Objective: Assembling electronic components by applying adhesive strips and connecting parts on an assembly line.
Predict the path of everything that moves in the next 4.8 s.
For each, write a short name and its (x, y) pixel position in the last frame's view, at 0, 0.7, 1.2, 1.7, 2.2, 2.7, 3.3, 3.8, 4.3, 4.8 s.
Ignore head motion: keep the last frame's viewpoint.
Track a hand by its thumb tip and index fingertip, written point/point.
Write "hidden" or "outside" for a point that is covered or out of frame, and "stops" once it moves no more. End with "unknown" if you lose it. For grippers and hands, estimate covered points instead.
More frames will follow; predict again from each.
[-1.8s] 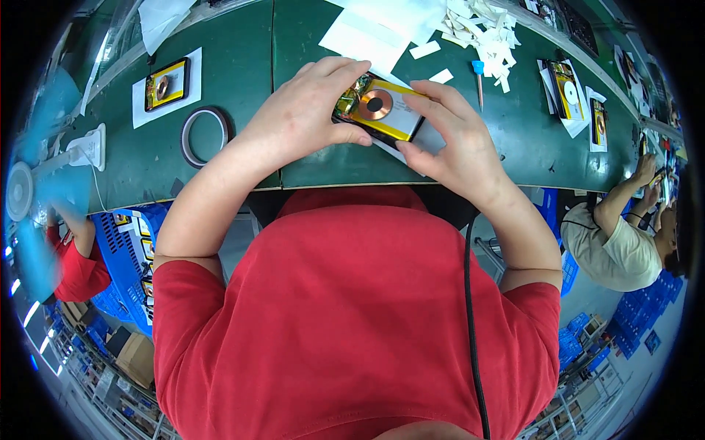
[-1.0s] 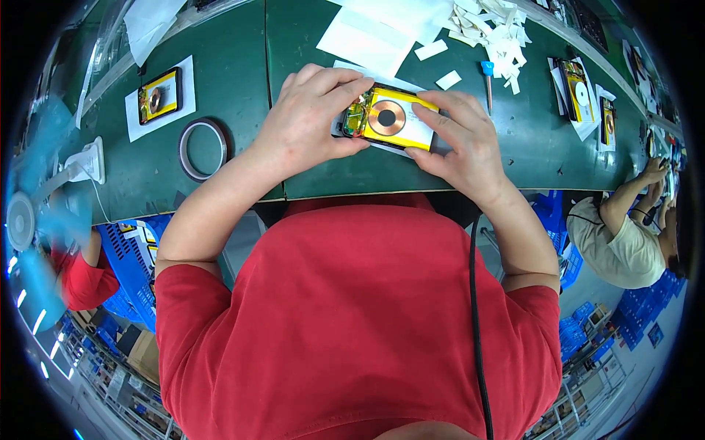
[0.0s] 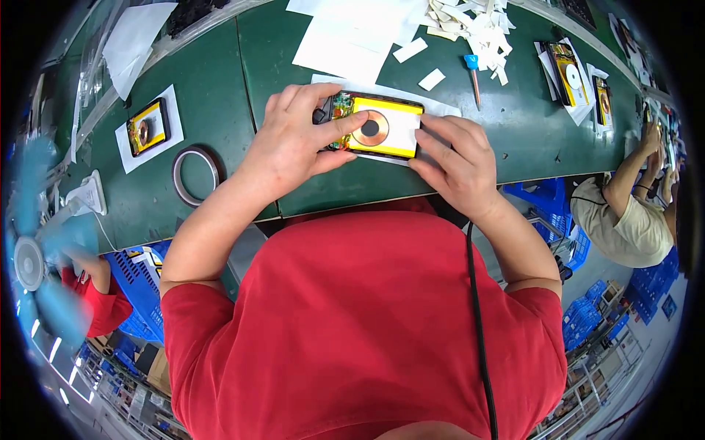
open power bank with yellow battery and copper coil: (374, 125) (373, 126) (372, 127) (372, 127) (372, 126) (373, 121) (372, 112) (374, 110) (382, 111) (383, 111)
left hand: (335, 154)/(368, 120) (337, 156)/(365, 120) (341, 154)/(355, 98) (342, 155)/(350, 98) (345, 148)/(345, 107) (348, 142)/(383, 88) (346, 123)/(389, 76) (349, 122)/(391, 76) (355, 131)/(381, 62) (354, 132)/(375, 64)
right hand: (412, 167)/(417, 133) (415, 164)/(410, 147) (418, 166)/(410, 150) (414, 163)/(406, 134) (420, 162)/(408, 106) (427, 146)/(414, 121) (422, 129)/(429, 126) (429, 133)/(411, 115) (414, 140)/(410, 97) (416, 141)/(412, 98)

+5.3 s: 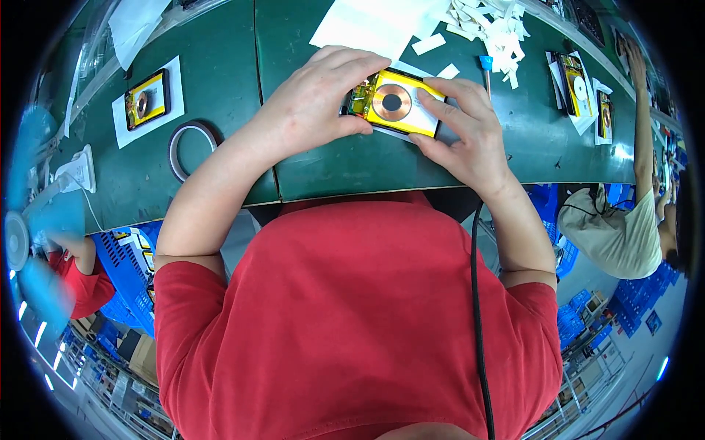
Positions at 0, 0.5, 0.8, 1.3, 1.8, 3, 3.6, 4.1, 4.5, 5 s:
left hand: (362, 125)/(389, 61) (361, 130)/(389, 70) (361, 129)/(388, 71) (358, 131)/(388, 70) (361, 128)/(384, 71) (360, 136)/(383, 73) (360, 131)/(380, 82) (353, 133)/(376, 90) (353, 139)/(374, 96) (357, 78)/(356, 64)
right hand: (420, 137)/(419, 96) (422, 137)/(418, 94) (420, 137)/(420, 95) (418, 138)/(421, 96) (415, 138)/(417, 96) (411, 147)/(402, 113) (410, 155)/(400, 123) (401, 151)/(393, 108) (398, 148)/(388, 104) (399, 144)/(389, 104)

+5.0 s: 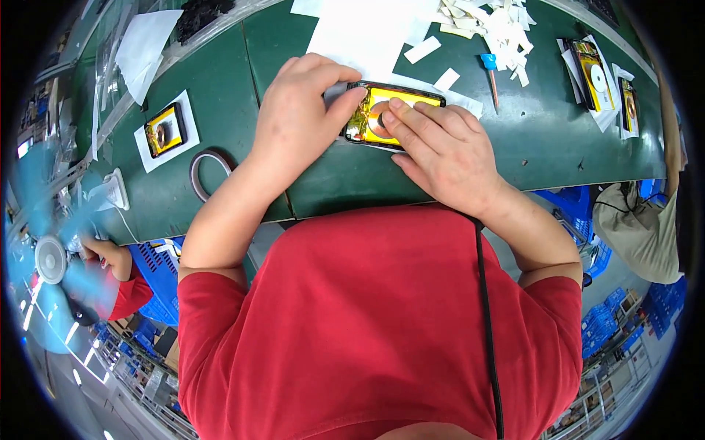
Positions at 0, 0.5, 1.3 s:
left hand: (355, 94)/(352, 80) (347, 88)/(351, 75) (342, 139)/(335, 128)

